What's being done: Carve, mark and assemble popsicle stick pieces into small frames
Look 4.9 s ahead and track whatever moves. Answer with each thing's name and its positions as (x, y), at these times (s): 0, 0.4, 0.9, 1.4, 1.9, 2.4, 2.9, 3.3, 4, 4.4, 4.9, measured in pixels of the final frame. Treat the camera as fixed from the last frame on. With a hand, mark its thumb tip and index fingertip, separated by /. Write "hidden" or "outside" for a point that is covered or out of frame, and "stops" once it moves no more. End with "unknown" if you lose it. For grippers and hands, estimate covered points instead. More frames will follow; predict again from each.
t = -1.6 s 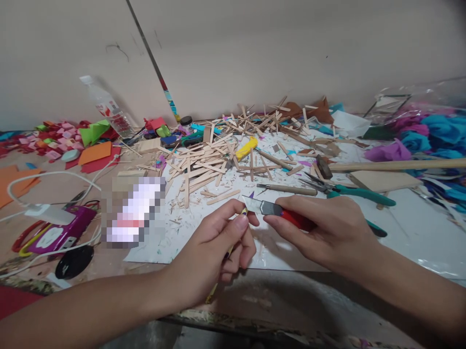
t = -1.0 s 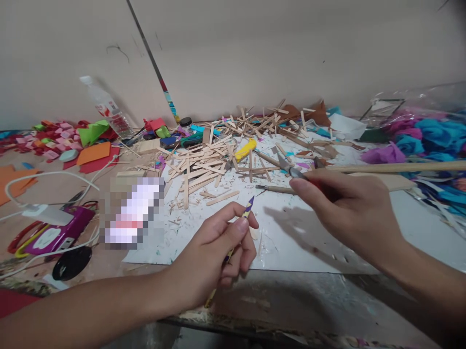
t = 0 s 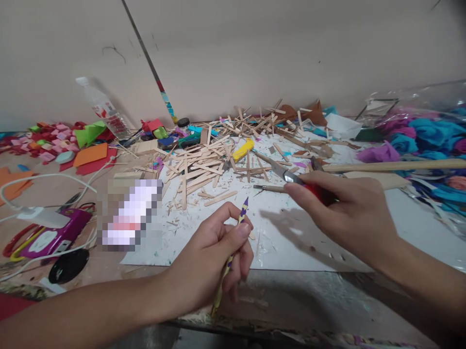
red utility knife: (302, 184) (295, 171) (297, 171) (299, 171) stops
yellow pencil with purple dots: (230, 259) (218, 228) (322, 260) (316, 194) (256, 212) (271, 219) (311, 222) (308, 209) (308, 187) (293, 191) (290, 193)
wooden popsicle stick: hidden hidden hidden hidden hidden (232, 206) (247, 220) (245, 216) (250, 217) (247, 214) (243, 210)
left hand: (253, 221)/(246, 230) (232, 196)/(236, 205) (258, 187)/(258, 220) (229, 230)/(230, 231) (222, 234)/(222, 233) (180, 202)/(178, 208) (199, 237)/(207, 241) (221, 236)/(227, 242) (235, 220)/(236, 225) (233, 219)/(235, 226) (229, 218)/(231, 227)
right hand: (286, 187)/(301, 201) (287, 176)/(295, 175) (258, 242)/(235, 174) (257, 179)/(252, 182) (230, 199)/(225, 205) (245, 202)/(237, 204) (259, 199)/(249, 205) (252, 194)/(249, 197) (255, 186)/(259, 194) (254, 188)/(253, 187) (251, 200)/(251, 203)

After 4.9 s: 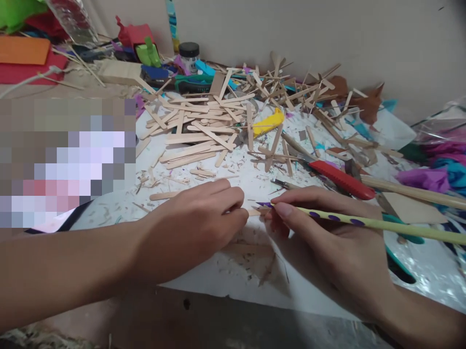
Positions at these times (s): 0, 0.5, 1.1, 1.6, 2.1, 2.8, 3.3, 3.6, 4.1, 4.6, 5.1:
yellow pencil with purple dots: (364, 223) (338, 211) (336, 211) (333, 212) (330, 209) (326, 210) (327, 209) (325, 210) (328, 210) (328, 209) (331, 208)
right hand: (272, 204)/(274, 209) (263, 211)/(268, 214) (262, 212)/(267, 215) (262, 211)/(265, 214) (260, 211)/(264, 215) (260, 209)/(263, 215) (261, 208)/(264, 215) (261, 208)/(264, 215) (264, 210)/(266, 215) stops

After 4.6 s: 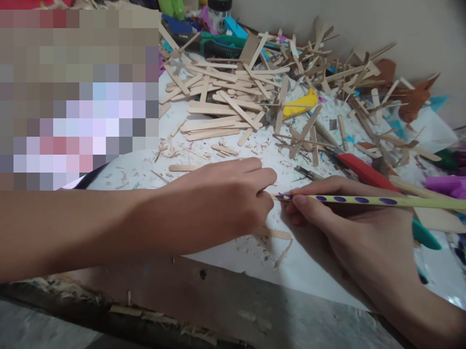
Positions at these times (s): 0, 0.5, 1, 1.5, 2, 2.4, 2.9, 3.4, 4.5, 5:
yellow pencil with purple dots: (379, 202) (383, 201) (382, 200) (382, 201) (384, 201) (385, 203) (385, 202) (388, 201) stops

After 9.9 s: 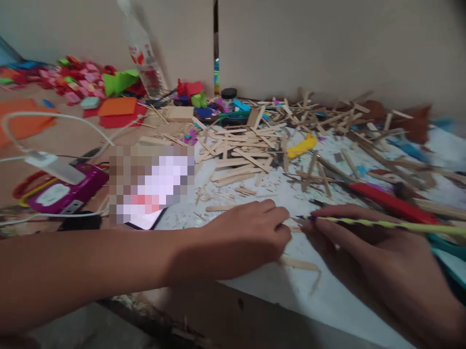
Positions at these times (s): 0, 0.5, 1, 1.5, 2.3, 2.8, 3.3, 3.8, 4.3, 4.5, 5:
yellow pencil with purple dots: hidden (431, 227) (424, 225) (415, 224) (403, 222) (404, 226) (398, 226) (400, 228) (401, 226) stops
left hand: (272, 236)/(275, 241) (270, 234)/(272, 243) (270, 234)/(274, 242) (265, 234)/(273, 244) (266, 234)/(274, 244) (267, 235)/(274, 246) (264, 234)/(275, 245) (265, 234)/(274, 245) (262, 234)/(272, 245) (263, 234)/(272, 244) (266, 235)/(273, 246)

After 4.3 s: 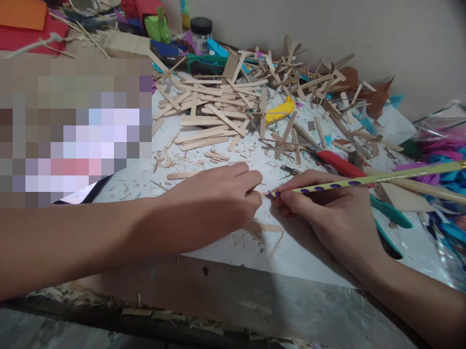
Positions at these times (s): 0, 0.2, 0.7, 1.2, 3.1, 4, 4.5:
yellow pencil with purple dots: (364, 180) (364, 180) (367, 179) (362, 183) (358, 181) (370, 170) (378, 174)
right hand: (281, 195)/(280, 196) (281, 194)/(281, 195) (283, 192)/(285, 193) (279, 195)/(280, 198) (297, 202)/(304, 183) (273, 193)/(276, 200) (270, 193)/(275, 200)

